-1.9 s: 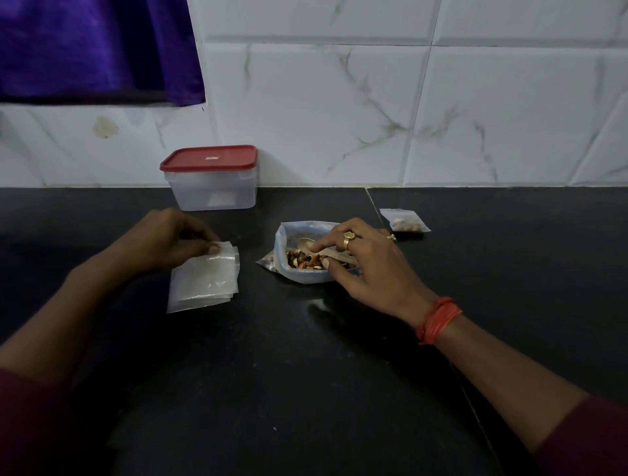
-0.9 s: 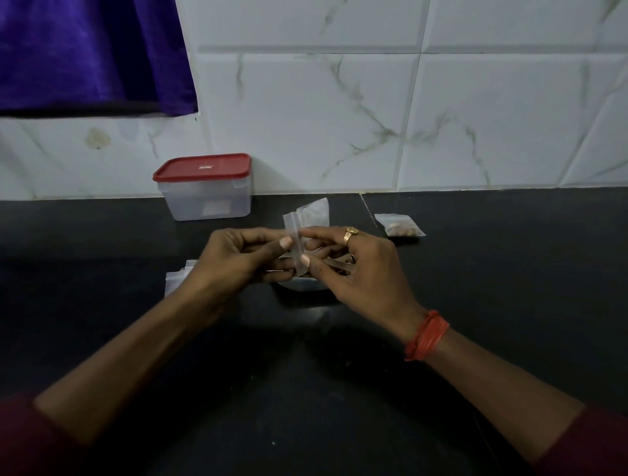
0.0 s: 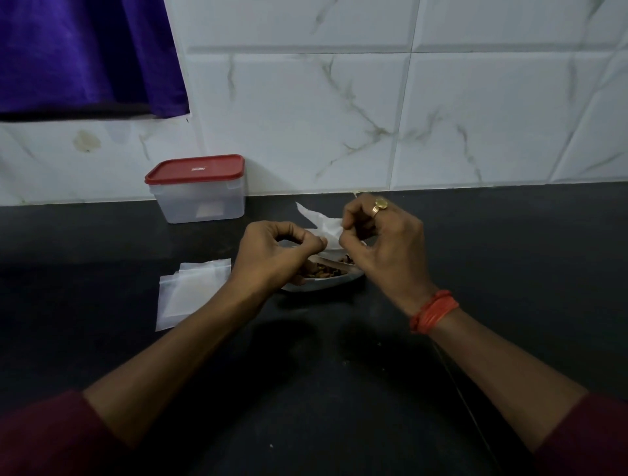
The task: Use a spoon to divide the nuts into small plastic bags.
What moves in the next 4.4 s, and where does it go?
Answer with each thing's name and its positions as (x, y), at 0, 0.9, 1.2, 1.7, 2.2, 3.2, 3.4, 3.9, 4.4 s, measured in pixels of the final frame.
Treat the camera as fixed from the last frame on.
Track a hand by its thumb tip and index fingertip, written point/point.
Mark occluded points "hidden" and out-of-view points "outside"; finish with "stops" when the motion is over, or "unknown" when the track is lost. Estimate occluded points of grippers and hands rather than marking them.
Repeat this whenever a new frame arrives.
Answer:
small clear zip bag: (323, 227) (314, 224) (307, 228) (310, 225) (308, 259) (271, 233) (273, 234) (275, 239) (276, 240)
wooden spoon: (326, 262) (326, 262) (326, 262) (326, 262) (320, 257) (309, 247) (316, 242) (351, 254) (339, 250)
left hand: (323, 240)/(317, 247) (286, 219)/(287, 207) (278, 212)/(277, 201) (281, 221)/(274, 197) (328, 286)/(324, 222) (291, 240)/(275, 202) (291, 242)/(275, 203) (292, 245)/(277, 205) (293, 246)/(280, 207)
right hand: (350, 227)/(348, 225) (343, 229)/(336, 217) (341, 243)/(330, 246) (336, 242)/(331, 221) (320, 266)/(315, 241) (329, 252)/(319, 240) (339, 222)/(333, 217) (348, 211)/(353, 215) (345, 214)/(347, 223)

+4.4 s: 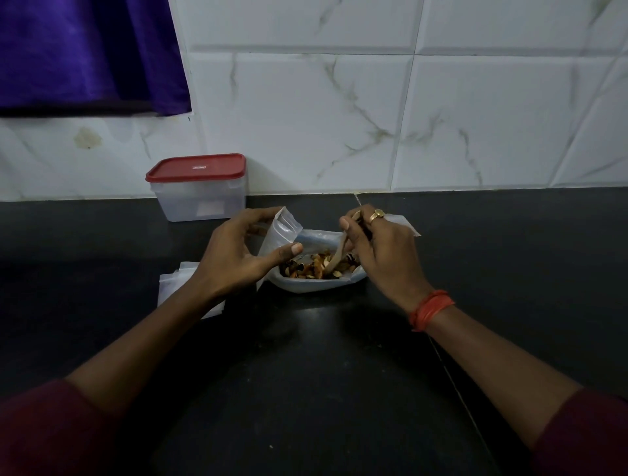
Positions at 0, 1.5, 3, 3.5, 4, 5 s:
small clear zip bag: (278, 239) (277, 246) (277, 248) (276, 246) (268, 247) (269, 252)
wooden spoon: (341, 250) (347, 246) (315, 233) (318, 226) (324, 225) (335, 254)
left hand: (294, 246)/(282, 206) (295, 262)/(287, 213) (299, 263)/(289, 219) (290, 248)/(289, 220) (289, 255)/(282, 217) (283, 265)/(278, 219)
right hand: (347, 215)/(349, 224) (378, 222)/(362, 230) (336, 238)/(328, 228) (344, 231)/(333, 219) (356, 222)/(345, 213) (362, 241)/(349, 240)

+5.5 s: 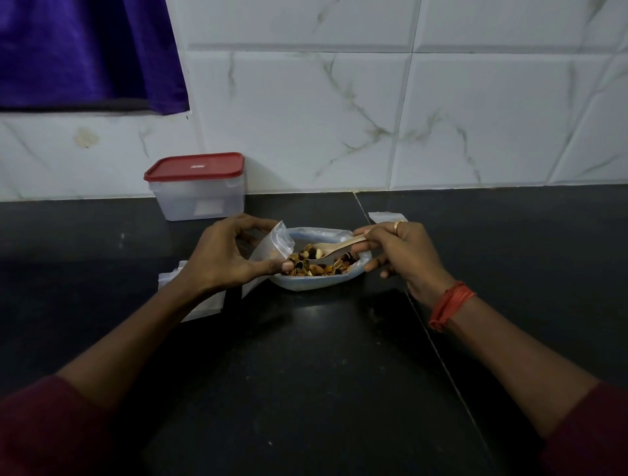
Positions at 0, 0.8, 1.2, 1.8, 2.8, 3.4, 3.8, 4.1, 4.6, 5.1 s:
small clear zip bag: (269, 250) (269, 250) (258, 236) (265, 237) (266, 242) (268, 248) (267, 245) (266, 245) (257, 235) (260, 238)
wooden spoon: (338, 245) (312, 231) (336, 229) (328, 249) (330, 252) (330, 225) (305, 235) (309, 220) (307, 247) (315, 247)
left hand: (285, 263)/(280, 219) (287, 259)/(280, 221) (257, 220)/(265, 209) (276, 239)/(271, 218) (281, 250)/(275, 214) (287, 260)/(279, 218) (288, 256)/(280, 218) (283, 253)/(276, 217) (267, 229)/(263, 211) (272, 233)/(267, 216)
right hand: (370, 232)/(354, 235) (340, 239)/(330, 223) (362, 224)/(353, 218) (345, 244)/(339, 238) (357, 239)/(347, 241) (371, 214)/(357, 213) (323, 245)/(313, 228) (340, 227)/(329, 213) (333, 251)/(314, 242) (341, 236)/(325, 234)

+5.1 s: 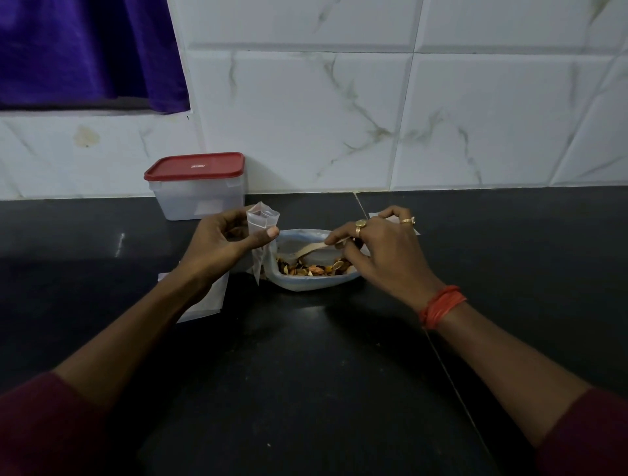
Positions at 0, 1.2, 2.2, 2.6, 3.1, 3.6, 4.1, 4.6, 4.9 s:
small clear zip bag: (260, 238) (260, 238) (267, 246) (267, 247) (268, 250) (267, 250) (257, 238) (262, 244) (262, 246)
wooden spoon: (315, 247) (317, 256) (335, 251) (333, 255) (336, 246) (309, 239) (326, 215) (326, 243) (314, 251)
left hand: (272, 233)/(267, 216) (271, 233)/(268, 213) (280, 253)/(278, 217) (285, 255)/(281, 219) (282, 264)/(282, 221) (284, 262)/(281, 219) (269, 237)/(261, 210) (279, 252)/(262, 219) (278, 253)/(260, 232)
right hand: (341, 236)/(325, 235) (358, 249)/(333, 252) (356, 241)/(340, 238) (360, 244)/(343, 245) (374, 234)/(355, 238) (334, 238)/(320, 226) (360, 215)/(347, 206) (348, 238)/(338, 232) (341, 250)/(322, 246)

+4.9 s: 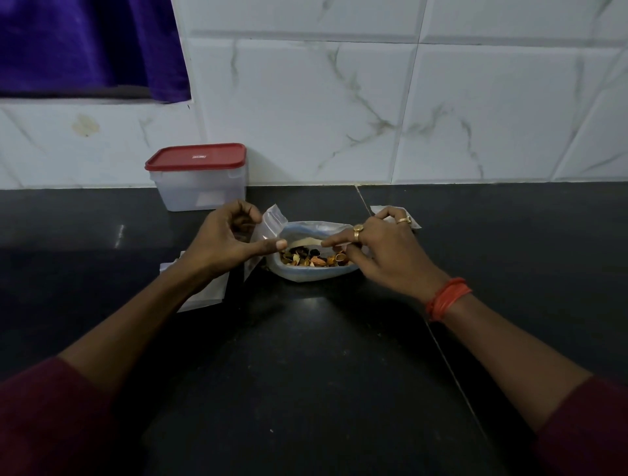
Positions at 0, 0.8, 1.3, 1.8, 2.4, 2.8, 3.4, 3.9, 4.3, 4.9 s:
small clear zip bag: (264, 237) (264, 236) (265, 236) (266, 237) (268, 236) (271, 237) (270, 238) (269, 231) (272, 218) (298, 256)
wooden spoon: (316, 242) (331, 240) (340, 232) (352, 239) (339, 244) (341, 224) (307, 231) (345, 217) (331, 248) (331, 248)
left hand: (280, 244)/(262, 222) (280, 243)/(265, 217) (281, 243)/(267, 216) (281, 244)/(269, 217) (283, 247)/(272, 217) (287, 248)/(276, 206) (284, 249)/(282, 207) (282, 240)/(279, 199) (276, 202)/(280, 188) (289, 214)/(315, 228)
right hand: (343, 242)/(324, 237) (350, 232)/(339, 228) (356, 228)/(344, 224) (369, 227)/(358, 228) (367, 229)/(351, 233) (377, 210)/(362, 213) (323, 239)/(307, 227) (374, 201)/(361, 200) (346, 231)/(345, 207) (325, 233)/(322, 226)

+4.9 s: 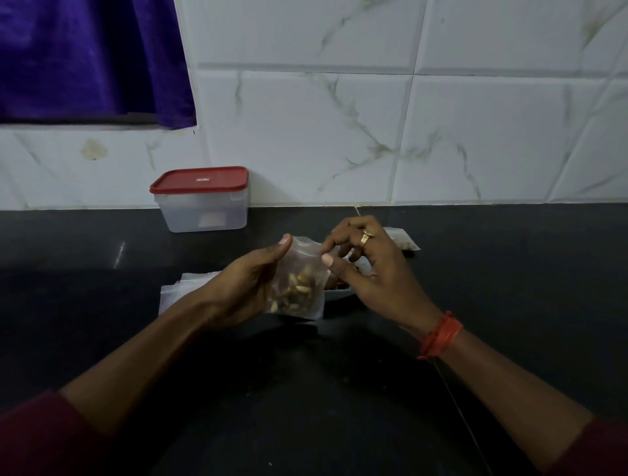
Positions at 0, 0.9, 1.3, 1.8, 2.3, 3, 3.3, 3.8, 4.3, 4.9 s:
small clear zip bag: (298, 280) (324, 287) (324, 289) (322, 292) (316, 287) (311, 254) (305, 248) (339, 221) (370, 229) hidden
left hand: (290, 239)/(315, 252) (307, 265)/(308, 259) (316, 266)/(313, 263) (316, 266)/(312, 265) (308, 260)/(305, 257) (292, 241)/(290, 231) (312, 276)/(296, 224) (277, 230)/(265, 212) (269, 230)/(261, 217) (250, 220)/(247, 213)
right hand: (325, 257)/(322, 250) (332, 264)/(330, 260) (321, 271)/(323, 261) (323, 266)/(323, 260) (334, 273)/(344, 267) (327, 270)/(327, 258) (324, 273)/(323, 249) (351, 236)/(352, 221) (377, 231)/(381, 231) (349, 224)/(340, 218)

